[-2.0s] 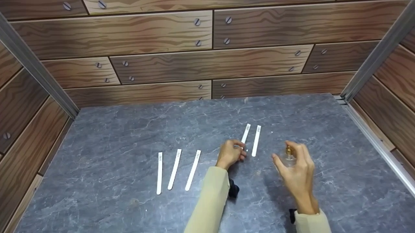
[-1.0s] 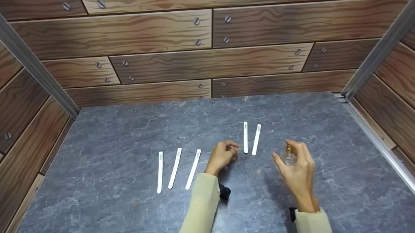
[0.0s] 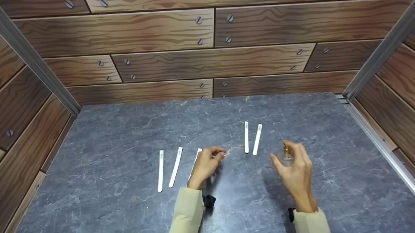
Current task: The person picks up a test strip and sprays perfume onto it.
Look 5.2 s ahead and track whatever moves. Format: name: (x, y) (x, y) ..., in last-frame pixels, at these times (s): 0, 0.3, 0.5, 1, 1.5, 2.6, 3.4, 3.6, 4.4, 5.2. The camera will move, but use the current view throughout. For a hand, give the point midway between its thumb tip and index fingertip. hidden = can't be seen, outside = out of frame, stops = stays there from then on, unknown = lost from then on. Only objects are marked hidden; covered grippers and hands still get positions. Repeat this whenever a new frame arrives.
white paper test strip: (194, 168) (194, 168) (194, 168) (194, 168) (194, 168) (194, 168) (187, 167) (187, 166) (186, 166) (199, 162)
left hand: (230, 155) (224, 156) (219, 158) (210, 160) (202, 168) (195, 172) (196, 179) (196, 178) (196, 178) (211, 179)

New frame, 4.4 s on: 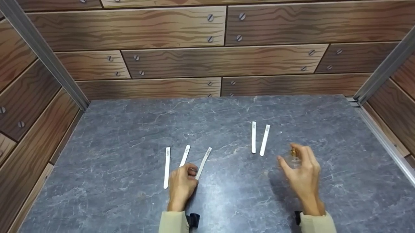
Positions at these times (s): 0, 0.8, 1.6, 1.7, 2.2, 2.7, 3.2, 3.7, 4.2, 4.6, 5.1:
small glass perfume bottle with gold sprayer: (295, 160) (294, 160) (286, 162) (284, 162) (281, 163) stops
white paper test strip: (202, 166) (216, 163) (232, 162) (233, 163) (237, 164) (239, 163) stops
left hand: (202, 177) (217, 178) (235, 179) (236, 179) (240, 180) (243, 180) stops
right hand: (288, 153) (287, 153) (279, 157) (278, 157) (275, 158) stops

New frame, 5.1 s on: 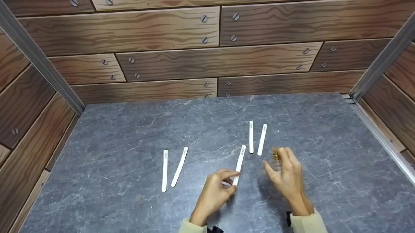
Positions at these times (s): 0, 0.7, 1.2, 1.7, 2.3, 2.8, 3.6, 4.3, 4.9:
small glass perfume bottle with gold sprayer: (277, 163) (277, 163) (284, 160) (286, 160) (290, 159) (292, 160) (290, 161) stops
white paper test strip: (239, 166) (239, 166) (233, 157) (235, 148) (236, 142) (239, 140) stops
left hand: (243, 181) (243, 181) (239, 173) (242, 162) (244, 155) (244, 151) (232, 157) (217, 159) (208, 162)
right hand: (273, 159) (272, 158) (278, 154) (281, 154) (284, 152) (286, 154) (284, 155) stops

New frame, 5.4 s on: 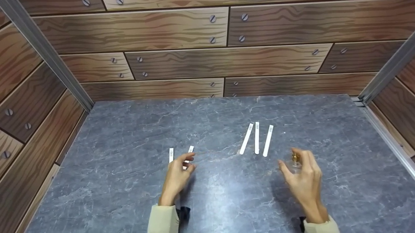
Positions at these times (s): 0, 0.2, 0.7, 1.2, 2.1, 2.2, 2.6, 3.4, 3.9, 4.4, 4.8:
small glass perfume bottle with gold sprayer: (296, 164) (296, 165) (297, 164) (295, 164) (294, 165) (294, 165) (293, 166) (290, 165) (281, 166) (277, 166) (271, 165)
white paper test strip: (185, 165) (185, 165) (185, 165) (186, 165) (193, 168) (193, 168) (194, 169) (202, 167) (214, 168) (222, 170) (229, 173)
left hand: (202, 162) (198, 162) (192, 165) (189, 168) (190, 170) (190, 171) (193, 176) (209, 173) (219, 173) (227, 176) (232, 178)
right hand: (289, 158) (290, 158) (289, 157) (288, 158) (288, 158) (288, 158) (288, 159) (283, 158) (274, 160) (271, 160) (268, 160)

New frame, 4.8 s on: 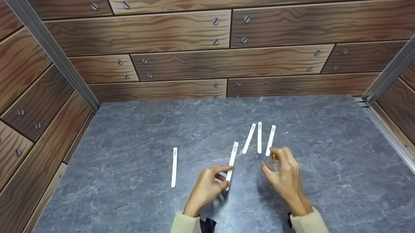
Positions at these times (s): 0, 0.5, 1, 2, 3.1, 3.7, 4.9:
white paper test strip: (231, 166) (237, 168) (240, 169) (239, 169) (237, 168) (234, 161) (232, 152)
left hand: (235, 177) (241, 180) (245, 180) (244, 181) (242, 179) (239, 170) (239, 162)

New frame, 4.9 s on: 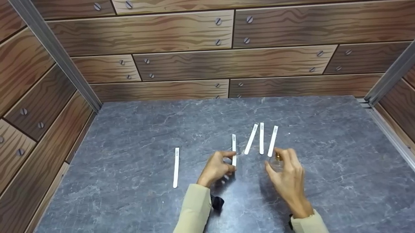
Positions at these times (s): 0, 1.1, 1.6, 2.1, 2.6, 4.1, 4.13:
white paper test strip: (234, 153) (236, 139) stops
left hand: (241, 163) (241, 154) (237, 153) (226, 157) (216, 160) (183, 171) (183, 171)

